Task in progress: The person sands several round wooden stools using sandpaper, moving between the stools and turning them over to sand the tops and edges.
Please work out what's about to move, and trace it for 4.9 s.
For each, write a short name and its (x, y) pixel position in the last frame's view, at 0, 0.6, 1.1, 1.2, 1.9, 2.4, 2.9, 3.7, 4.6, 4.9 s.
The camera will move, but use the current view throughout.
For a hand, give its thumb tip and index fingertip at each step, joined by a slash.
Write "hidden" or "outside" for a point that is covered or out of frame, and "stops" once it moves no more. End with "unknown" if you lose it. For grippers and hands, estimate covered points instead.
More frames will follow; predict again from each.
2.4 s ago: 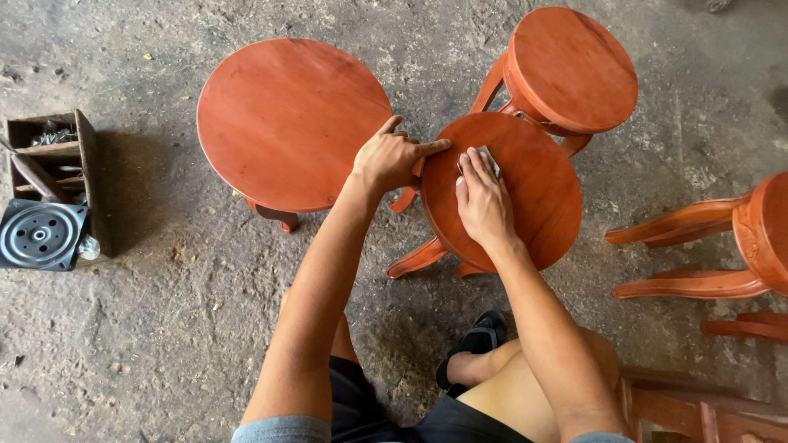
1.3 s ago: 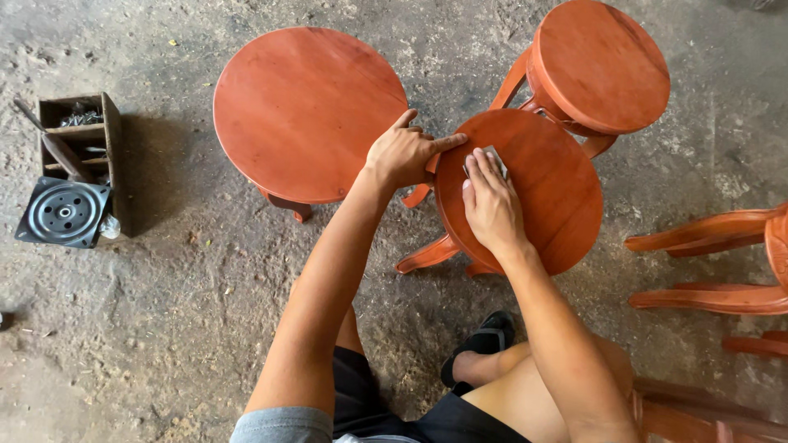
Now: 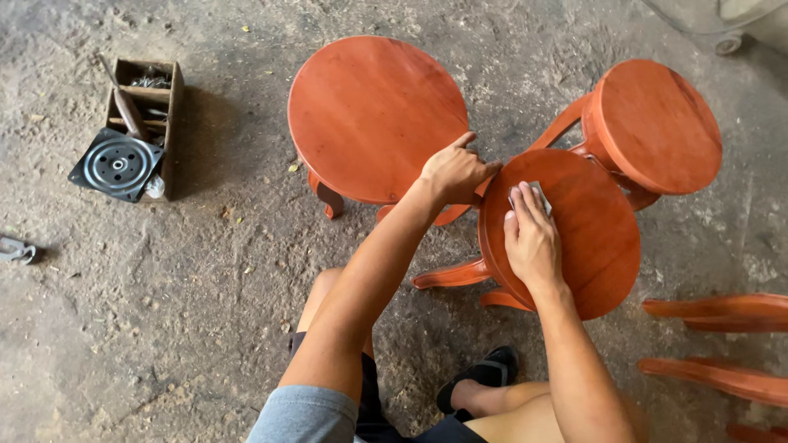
folded gray sandpaper: (532, 199) (533, 200) (532, 200) (533, 198) (530, 199) (530, 198) (528, 199) (538, 207) (555, 204) (556, 204)
left hand: (476, 211)/(498, 163) (478, 212)/(494, 171) (485, 213)/(525, 163) (482, 213)/(520, 167) (487, 175)/(513, 157) (475, 212)/(515, 164) (473, 212)/(513, 165) (479, 209)/(512, 159) stops
right hand: (512, 213)/(515, 190) (512, 214)/(515, 191) (511, 215)/(517, 191) (511, 215)/(517, 191) (508, 214)/(515, 190) (508, 212)/(514, 190) (507, 213)/(513, 191) (519, 225)/(521, 202) (533, 214)/(541, 191) (535, 215)/(544, 192)

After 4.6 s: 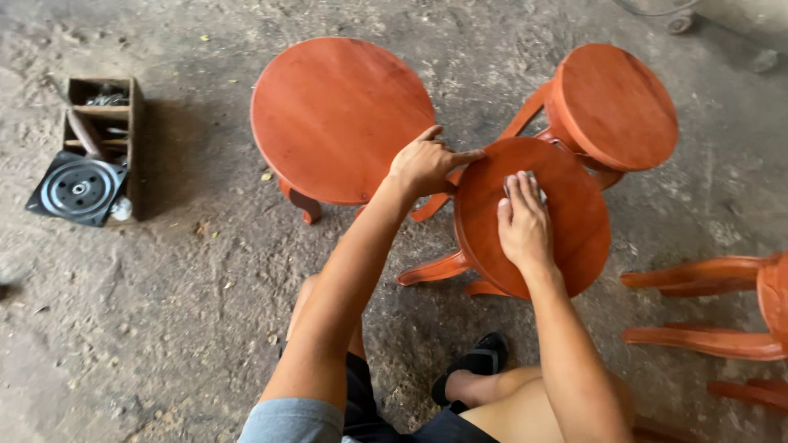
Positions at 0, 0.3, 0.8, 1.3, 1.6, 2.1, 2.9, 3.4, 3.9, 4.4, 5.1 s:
folded gray sandpaper: (526, 188) (527, 189) (528, 187) (527, 187) (543, 188) (560, 194) (552, 193) stops
right hand: (506, 200)/(512, 176) (507, 200)/(514, 177) (507, 199)/(514, 176) (508, 199)/(514, 176) (513, 199)/(518, 178) (544, 199)/(552, 180) (533, 200)/(540, 181) stops

